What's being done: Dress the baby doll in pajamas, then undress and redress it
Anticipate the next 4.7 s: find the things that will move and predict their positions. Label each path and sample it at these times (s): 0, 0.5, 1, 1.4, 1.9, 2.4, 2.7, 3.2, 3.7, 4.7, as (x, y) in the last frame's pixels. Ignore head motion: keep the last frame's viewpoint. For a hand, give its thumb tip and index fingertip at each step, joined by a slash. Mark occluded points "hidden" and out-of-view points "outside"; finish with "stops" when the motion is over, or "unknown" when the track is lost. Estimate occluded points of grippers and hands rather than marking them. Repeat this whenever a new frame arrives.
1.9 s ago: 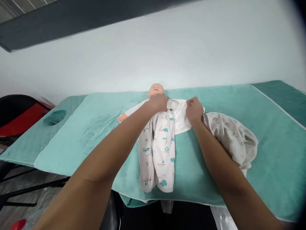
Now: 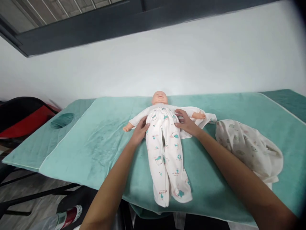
teal-print pajama pants: (165, 153) (161, 157) (162, 163) (167, 166) (169, 165) (171, 172) (173, 180) (178, 186) (186, 212) hidden
left hand: (151, 123)/(150, 117) (152, 133)/(150, 123) (151, 131)/(149, 133) (153, 135)/(154, 131) (155, 141)/(150, 140) (158, 159)/(155, 151) (159, 169)/(156, 159) (171, 200)/(169, 172) outside/(176, 194) unknown
right hand: (174, 124)/(175, 111) (175, 126)/(177, 122) (176, 133)/(181, 133) (182, 135)/(185, 137) (179, 138)/(179, 139) (182, 165)/(185, 156) (186, 177)/(186, 167) (186, 193)/(190, 188) (226, 225)/(216, 196) unknown

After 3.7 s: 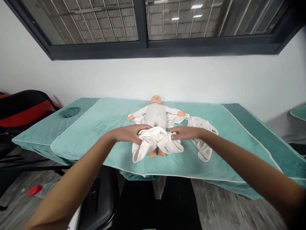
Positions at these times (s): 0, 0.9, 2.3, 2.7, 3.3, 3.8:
baby doll: (156, 117) (156, 117) (155, 115) (120, 109) (112, 111) (109, 111)
teal-print pajama pants: (157, 139) (146, 108) (135, 136) (135, 136) (135, 136) (138, 138)
white pajama top: (173, 119) (173, 119) (173, 119) (173, 119) (173, 119) (154, 121)
left hand: (145, 147)/(154, 134) (136, 95)/(145, 95) (146, 118)/(153, 120) (111, 111)/(118, 114) (106, 115)/(107, 118) (136, 129)/(141, 120)
right hand: (171, 142)/(173, 141) (139, 52)/(138, 65) (152, 100)/(156, 102) (124, 95)/(131, 93) (150, 107)/(152, 107) (141, 129)/(143, 129)

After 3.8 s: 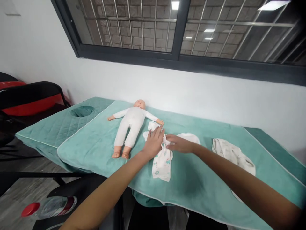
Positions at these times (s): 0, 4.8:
teal-print pajama pants: (161, 155) (89, 201)
left hand: (160, 143)/(166, 134) (170, 147)/(170, 142)
right hand: (168, 146)/(169, 146) (224, 157)/(228, 152)

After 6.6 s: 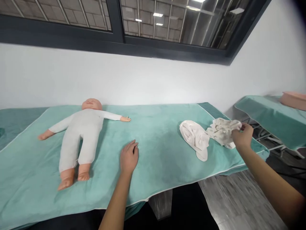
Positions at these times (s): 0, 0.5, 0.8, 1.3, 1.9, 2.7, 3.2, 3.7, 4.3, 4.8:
cream green-print pajama top: (195, 138) (197, 142) (199, 146) (185, 155) (172, 164) (164, 155) (160, 139) (156, 146) (150, 132) (148, 124)
left hand: (136, 147)/(138, 144) (135, 148)/(138, 144) (145, 145)/(142, 136) (156, 118)/(149, 122) (170, 144)/(157, 126) (157, 125)/(157, 126) (132, 124)/(127, 126) (133, 131)/(123, 136) (137, 122)/(132, 122) (161, 135)/(163, 130)

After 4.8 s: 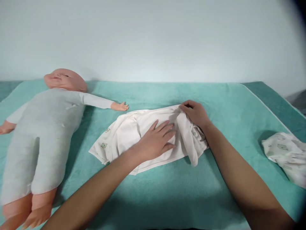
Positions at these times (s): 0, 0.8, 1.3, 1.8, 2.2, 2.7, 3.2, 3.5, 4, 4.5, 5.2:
cream green-print pajama top: (151, 137) (155, 136) (155, 136) (158, 132) (159, 132) (160, 132) (159, 132) (160, 133) (160, 133) (160, 133) (163, 137)
left hand: (175, 146)/(178, 134) (148, 118)/(149, 110) (156, 126)/(160, 121) (197, 132)/(194, 118) (191, 134)/(192, 122) (181, 129)/(189, 119) (191, 138)/(194, 128) (201, 146)/(211, 130) (188, 133)/(194, 127) (195, 140)/(205, 128) (152, 115)/(156, 112)
right hand: (182, 105)/(182, 107) (185, 101)/(187, 108) (191, 113)/(190, 116) (204, 103)/(202, 104) (202, 99)/(203, 106) (200, 108)/(196, 112) (205, 111)/(203, 108) (209, 102)/(206, 97) (196, 105)/(194, 111) (192, 109)/(193, 111) (178, 122)/(175, 110)

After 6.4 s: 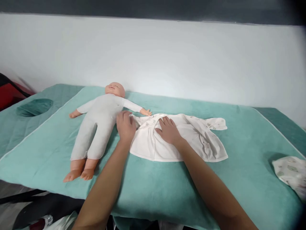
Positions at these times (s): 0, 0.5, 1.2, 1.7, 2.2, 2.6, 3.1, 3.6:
left hand: (132, 118)/(132, 114) (147, 128)/(143, 122) (138, 121)/(139, 121) (135, 125)/(136, 125) (134, 125)/(135, 124) (136, 126)/(137, 124) (138, 127)/(138, 126) (138, 128)/(139, 127)
right hand: (156, 128)/(159, 119) (155, 124)/(156, 116) (167, 124)/(166, 118) (178, 120)/(180, 115) (172, 123)/(175, 116) (153, 143)/(154, 131) (145, 168)/(145, 151) (148, 183)/(146, 168)

